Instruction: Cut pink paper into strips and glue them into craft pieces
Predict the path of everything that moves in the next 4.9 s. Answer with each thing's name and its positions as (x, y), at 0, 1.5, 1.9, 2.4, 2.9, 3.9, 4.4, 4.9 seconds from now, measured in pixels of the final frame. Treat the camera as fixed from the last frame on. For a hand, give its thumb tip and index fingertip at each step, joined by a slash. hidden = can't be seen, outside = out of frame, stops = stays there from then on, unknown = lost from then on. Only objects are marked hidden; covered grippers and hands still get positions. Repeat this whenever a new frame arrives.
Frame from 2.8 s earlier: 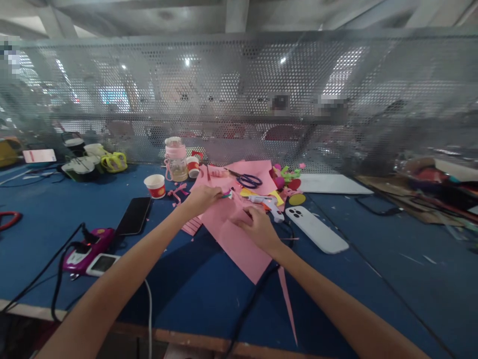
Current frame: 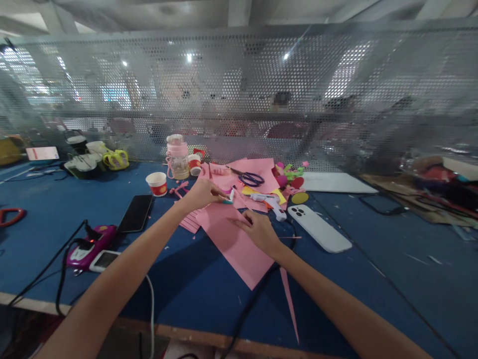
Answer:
pink paper sheet with rolled edge: (239, 240) (241, 248) (240, 249) (239, 252) stops
left hand: (222, 200)/(226, 199) (233, 216)/(227, 211) (231, 215)/(227, 210) (228, 217)/(229, 213) (226, 219)/(229, 213) (224, 225)/(228, 216) (227, 225)/(229, 213) (227, 225)/(228, 218)
right hand: (234, 218)/(245, 226) (239, 207)/(244, 212) (237, 205)/(242, 213) (237, 209)/(241, 216) (236, 206)/(241, 213) (231, 209)/(243, 219) (226, 213)/(235, 223) (227, 215)/(235, 224)

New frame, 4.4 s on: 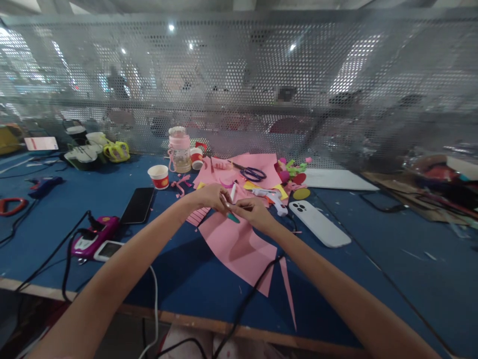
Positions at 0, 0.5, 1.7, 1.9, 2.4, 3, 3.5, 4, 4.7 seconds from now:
pink paper sheet with rolled edge: (240, 247) (240, 247) (242, 239) (242, 238) (242, 235) (244, 235) (244, 235) (244, 232) (245, 230)
left hand: (228, 218)/(231, 207) (229, 219)/(229, 211) (220, 205)/(221, 204) (220, 206)/(219, 205) (221, 207)/(222, 203) (225, 212)/(224, 204) (223, 209)/(225, 203) (223, 210)/(227, 205) (223, 214)/(227, 206)
right hand: (228, 207)/(236, 217) (229, 209)/(236, 217) (226, 195)/(228, 203) (225, 196)/(227, 202) (225, 196)/(228, 203) (224, 196)/(232, 203) (224, 197)/(235, 207) (224, 197)/(233, 207) (224, 202)/(230, 207)

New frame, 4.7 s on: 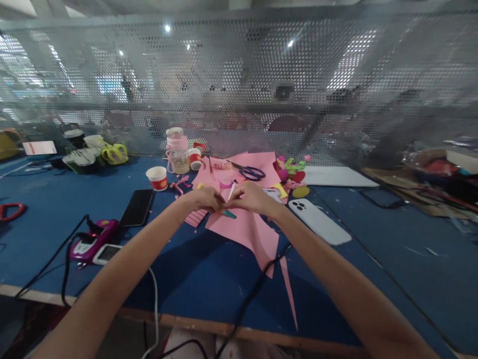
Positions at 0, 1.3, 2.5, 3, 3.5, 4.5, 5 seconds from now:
pink paper sheet with rolled edge: (245, 230) (246, 227) (245, 225) (249, 223) (252, 222) (251, 224) (233, 216)
left hand: (223, 214)/(226, 206) (224, 214)/(227, 205) (220, 213)/(225, 206) (223, 213)/(227, 206) (225, 214)/(228, 206) (221, 226)/(219, 217) (208, 228)/(205, 221)
right hand: (223, 202)/(229, 207) (223, 201)/(231, 206) (225, 197)/(237, 205) (227, 197)/(233, 203) (233, 198)/(232, 201) (227, 202)/(230, 205) (270, 178)/(284, 173)

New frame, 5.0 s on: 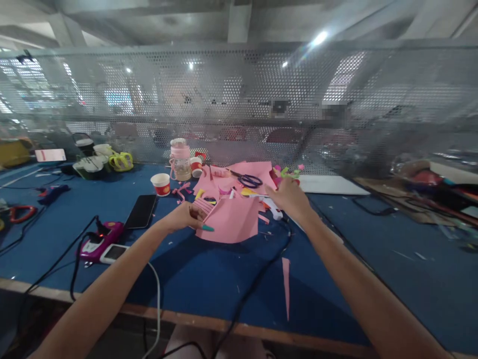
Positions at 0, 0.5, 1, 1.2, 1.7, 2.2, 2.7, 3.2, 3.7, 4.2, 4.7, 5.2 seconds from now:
pink paper sheet with rolled edge: (232, 218) (243, 210) (224, 205) (225, 205) (225, 211) (224, 212) (222, 213) (224, 212) (236, 224) (230, 227) (230, 231) (231, 232)
white hot glue gun: (272, 205) (270, 195) (269, 185) (251, 193) (244, 195) (240, 195) (237, 197) (256, 187) hidden hidden hidden (259, 202)
left hand: (208, 229)/(206, 223) (213, 227)/(207, 218) (214, 221)/(204, 215) (215, 220)/(205, 214) (217, 221)/(208, 216) (216, 220)/(206, 215) (215, 221)/(206, 215) (218, 224)/(209, 218) (210, 232)/(208, 221) (210, 235)/(205, 223) (211, 236)/(205, 224) (207, 237)/(205, 227)
right hand: (267, 185)/(279, 181) (271, 202)/(271, 206) (257, 194)/(270, 194) (246, 204)/(255, 201) (242, 205)/(251, 204) (245, 207)/(248, 203) (245, 208)/(246, 203) (251, 198)/(263, 196) unknown

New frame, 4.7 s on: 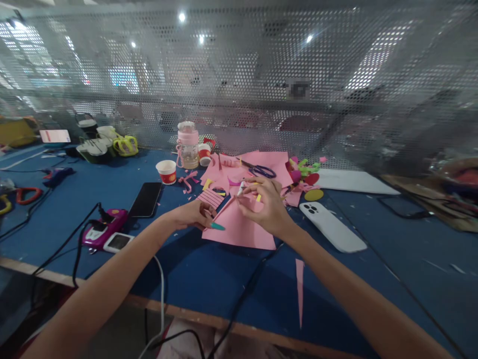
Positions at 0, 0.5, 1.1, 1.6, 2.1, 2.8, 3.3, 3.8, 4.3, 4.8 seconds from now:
pink paper sheet with rolled edge: (239, 225) (241, 227) (242, 213) (242, 211) (244, 212) (247, 218) (247, 217) (244, 218) (249, 219) (248, 219)
left hand: (219, 230)/(212, 216) (215, 231)/(212, 219) (211, 203)/(219, 193) (214, 202)/(219, 193) (215, 203)/(220, 193) (213, 207)/(220, 197) (214, 206)/(219, 196) (216, 208)/(221, 198) (221, 207)/(224, 200) (221, 207)/(224, 203)
right hand: (239, 202)/(243, 195) (272, 188)/(268, 192) (266, 170)/(266, 182) (266, 164)/(264, 172) (268, 161)/(274, 175) (264, 167)/(274, 184) (256, 176)/(258, 183) (264, 164)/(256, 169) (245, 181)/(258, 195) (246, 184)/(263, 194)

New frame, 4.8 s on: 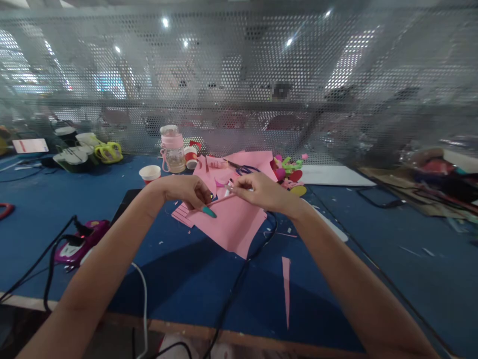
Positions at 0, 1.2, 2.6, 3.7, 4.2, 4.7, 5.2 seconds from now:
pink paper sheet with rolled edge: (232, 223) (235, 222) (238, 217) (247, 230) (242, 223) stops
left hand: (204, 213)/(209, 208) (209, 219)/(209, 209) (212, 211)/(214, 204) (213, 211)/(218, 211) (221, 203)/(213, 207) (220, 203)/(213, 204) (213, 203)/(218, 202)
right hand: (228, 188)/(245, 196) (230, 189)/(227, 181) (225, 187)/(236, 195) (221, 197)/(237, 206) (221, 193)/(227, 200) (338, 124)/(325, 158) (220, 192)/(229, 206)

